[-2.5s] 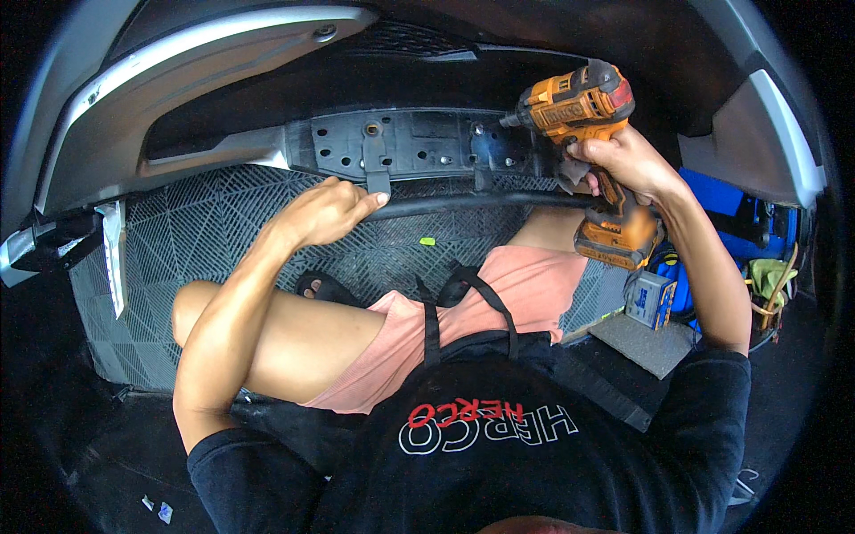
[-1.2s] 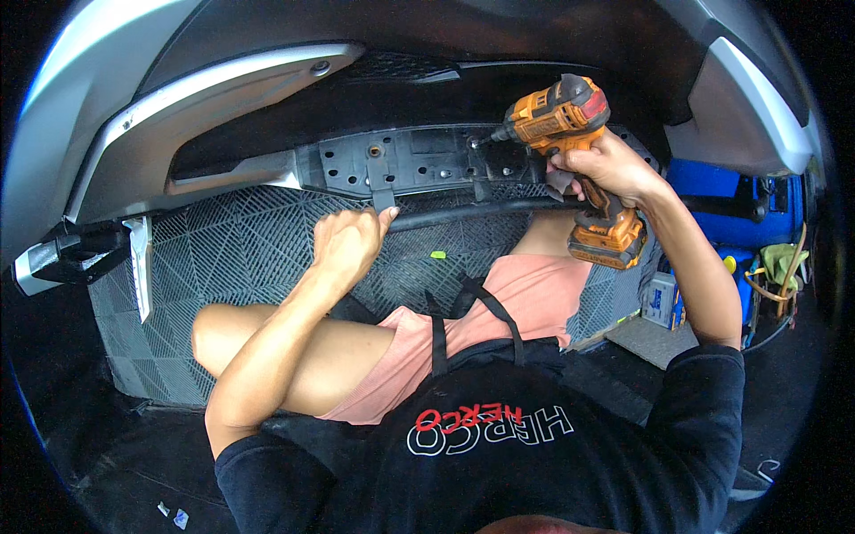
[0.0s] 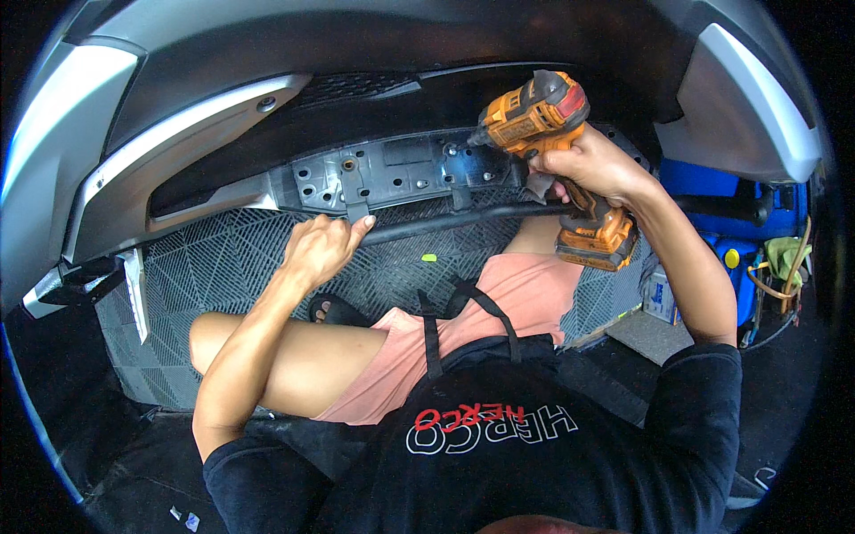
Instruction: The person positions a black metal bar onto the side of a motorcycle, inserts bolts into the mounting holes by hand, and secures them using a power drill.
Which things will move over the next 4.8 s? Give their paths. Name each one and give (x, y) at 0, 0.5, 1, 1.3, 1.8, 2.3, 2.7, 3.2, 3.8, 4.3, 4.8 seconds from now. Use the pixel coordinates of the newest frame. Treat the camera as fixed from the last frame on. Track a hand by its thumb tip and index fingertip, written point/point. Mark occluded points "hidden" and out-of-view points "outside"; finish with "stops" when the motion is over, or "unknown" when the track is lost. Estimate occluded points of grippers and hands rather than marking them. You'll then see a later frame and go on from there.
orange cordless power drill: (553, 144) (551, 139) (548, 137) (540, 141) (533, 136) (527, 139) (528, 138) (523, 129) (520, 137) (552, 181) (556, 215)
small metal bolt: hidden hidden hidden hidden hidden hidden hidden hidden hidden (453, 161) (375, 201)
left hand: (370, 220)/(334, 248) (370, 221)/(334, 248) (372, 220)/(337, 245) (365, 231)/(331, 238) (397, 253)/(394, 251) (390, 230)/(387, 225) (415, 238)/(413, 235) (461, 195)/(452, 182) (452, 146)/(451, 141) (452, 163)/(456, 155) (374, 212)/(366, 203)
right hand: (537, 162)/(525, 150) (535, 155)/(524, 143) (532, 155)/(519, 141) (531, 158)/(519, 148) (522, 158)/(513, 149) (515, 149)/(504, 137) (511, 152)/(501, 141) (506, 151)/(498, 147) (505, 159)/(502, 158) (546, 208)/(529, 189) (546, 240)/(530, 219)

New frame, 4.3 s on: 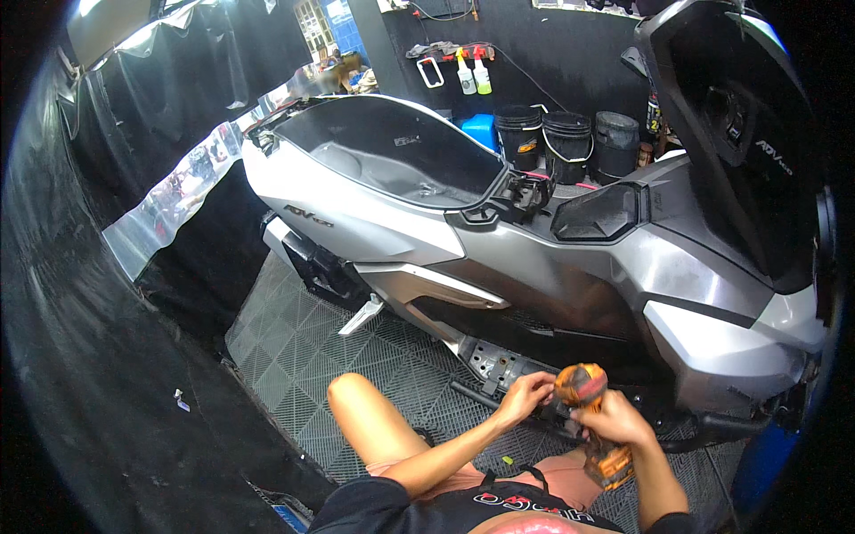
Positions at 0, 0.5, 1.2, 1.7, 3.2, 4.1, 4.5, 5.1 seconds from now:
orange cordless power drill: (588, 406) (586, 433) (577, 432) (589, 419) (543, 353) (537, 355) (541, 362) (528, 377)
small metal bolt: (552, 386) (500, 380) (505, 370) (515, 364) (507, 352) hidden hidden hidden
left hand: (550, 386)/(556, 384) (496, 384)/(496, 379) (494, 367)/(503, 365) (509, 364)/(515, 360) (494, 353)/(509, 345) (499, 368)/(513, 360) (505, 373)/(511, 365) (477, 420)/(484, 414)
right hand: (575, 417)/(575, 408) (571, 445)/(569, 428) (566, 449)/(563, 430) (578, 435)/(576, 414) (535, 359)/(534, 358) (531, 365)/(525, 361) (533, 372)/(530, 368) (517, 379)/(521, 380)

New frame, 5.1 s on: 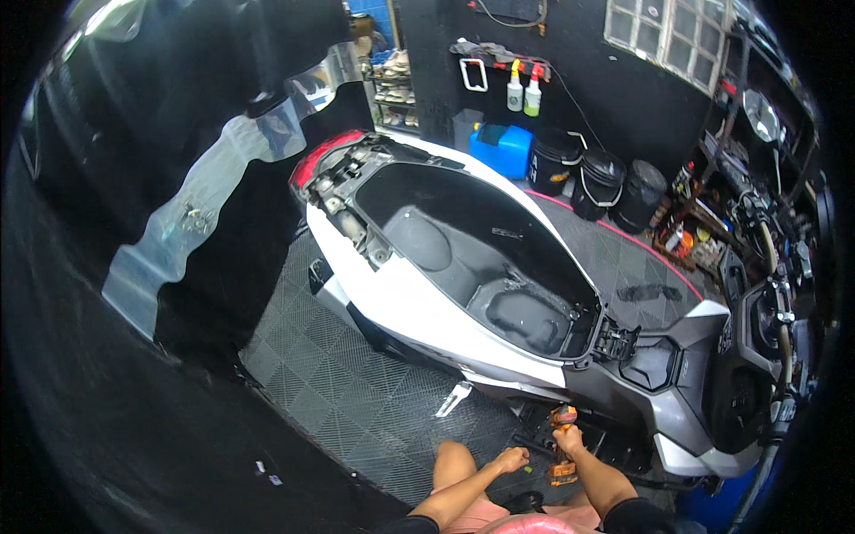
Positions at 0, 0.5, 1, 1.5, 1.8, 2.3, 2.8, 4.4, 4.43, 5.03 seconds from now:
orange cordless power drill: (564, 430) (555, 441) (561, 439) (560, 436) (569, 438) (566, 447) (563, 450) (566, 441) stops
left hand: (528, 459)/(530, 452) (469, 475)/(473, 472) (506, 514)/(501, 511) outside (504, 518)/(507, 523) (536, 427)/(538, 423) (541, 423)/(542, 424) (516, 436)/(511, 441) stops
right hand: (557, 433)/(558, 430) (546, 441)/(548, 439) (553, 440)/(556, 441) (555, 438)/(557, 437) (558, 440)/(559, 436) (558, 451)/(560, 447) (554, 455)/(560, 451) (558, 444)/(563, 440) stops

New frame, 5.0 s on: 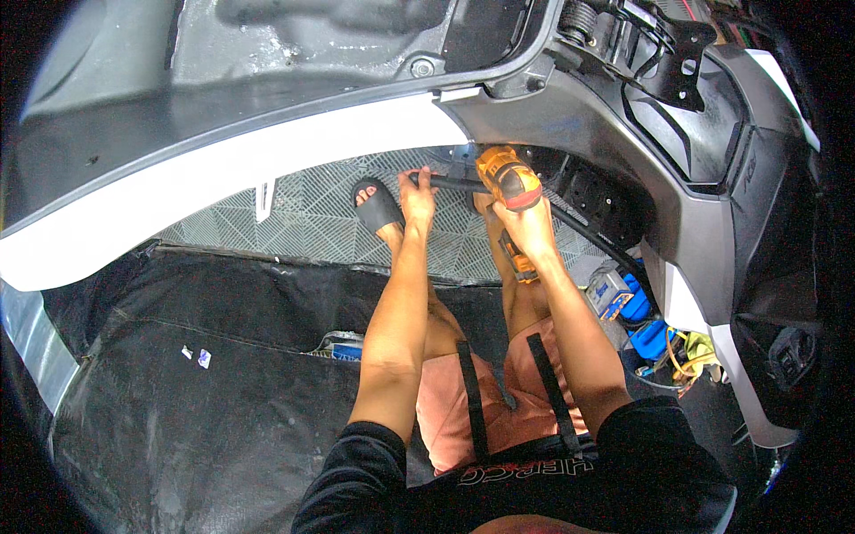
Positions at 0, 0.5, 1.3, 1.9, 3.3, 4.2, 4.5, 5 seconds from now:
orange cordless power drill: (510, 192) (502, 195) (514, 186) (522, 183) (523, 185) (527, 180) (525, 182) (520, 179)
right hand: (494, 202)/(503, 184) (504, 201)/(511, 184) (514, 195)/(515, 169) (503, 194)/(507, 183) (501, 191)/(507, 178) stops

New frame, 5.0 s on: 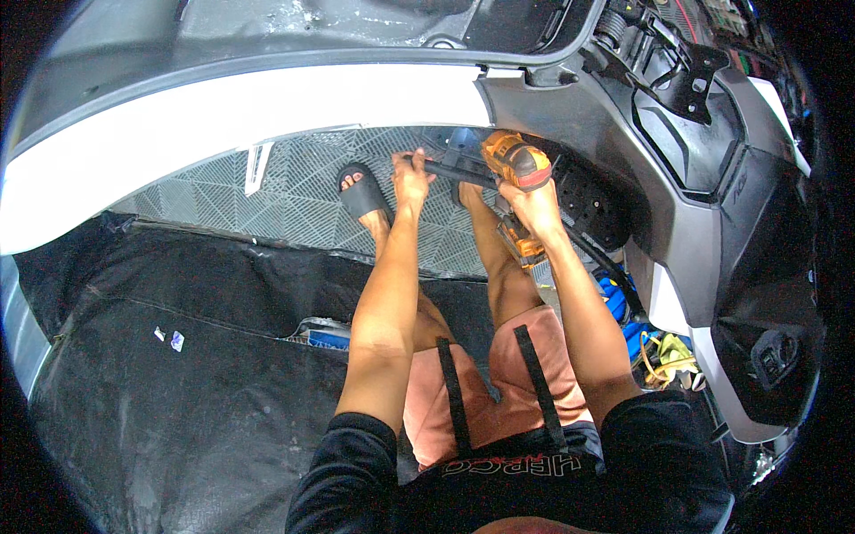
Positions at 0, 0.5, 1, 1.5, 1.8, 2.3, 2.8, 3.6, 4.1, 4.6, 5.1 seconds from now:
orange cordless power drill: (517, 174) (522, 165) (512, 167) (513, 168) (515, 169) (509, 197) (485, 327) (483, 267) (489, 237) (490, 224) (541, 200)
left hand: (419, 149)/(413, 154) (418, 147)/(414, 153) (419, 148)/(414, 153) (419, 148)/(415, 153) (416, 146)/(396, 151) (467, 128)/(472, 136) (496, 224)/(494, 223) (457, 164)/(453, 162) (458, 200)/(455, 180) (500, 236)/(499, 217) (551, 211)/(547, 199)
right hand: (502, 185)/(508, 169) (509, 179)/(512, 167) (506, 182)/(512, 165) (510, 181)/(515, 171) (513, 183)/(517, 171) (509, 209)/(509, 178) (474, 353)/(501, 312) (471, 287)/(502, 245) (470, 254)/(509, 216) (508, 274)/(528, 241) (602, 250)/(616, 251)

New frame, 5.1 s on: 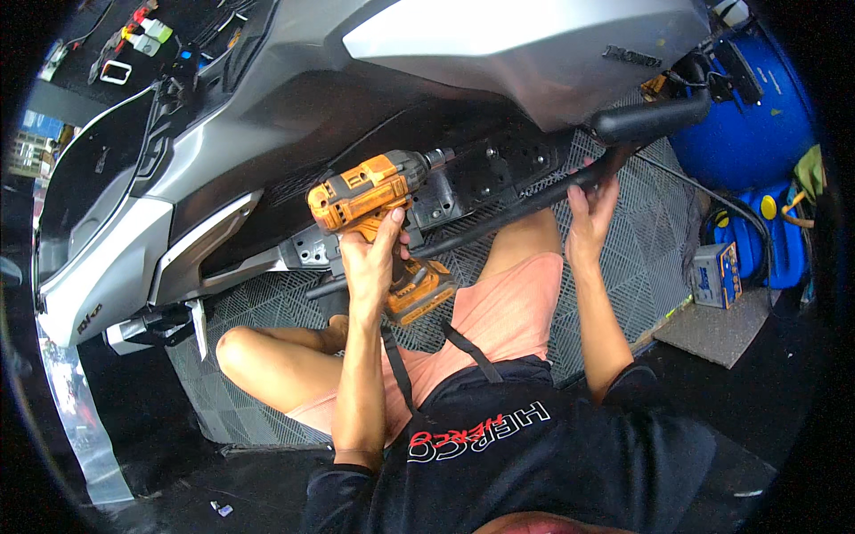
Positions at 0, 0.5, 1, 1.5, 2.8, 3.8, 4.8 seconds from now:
orange cordless power drill: (375, 214) (380, 206) (384, 201) (381, 179) (383, 175) (386, 174) (395, 181)
left hand: (398, 211)/(398, 208) (405, 206)/(404, 206) (409, 205)/(404, 200) (410, 194)/(407, 182) (418, 180)/(412, 175) (420, 178)/(419, 177) (426, 183)/(431, 184)

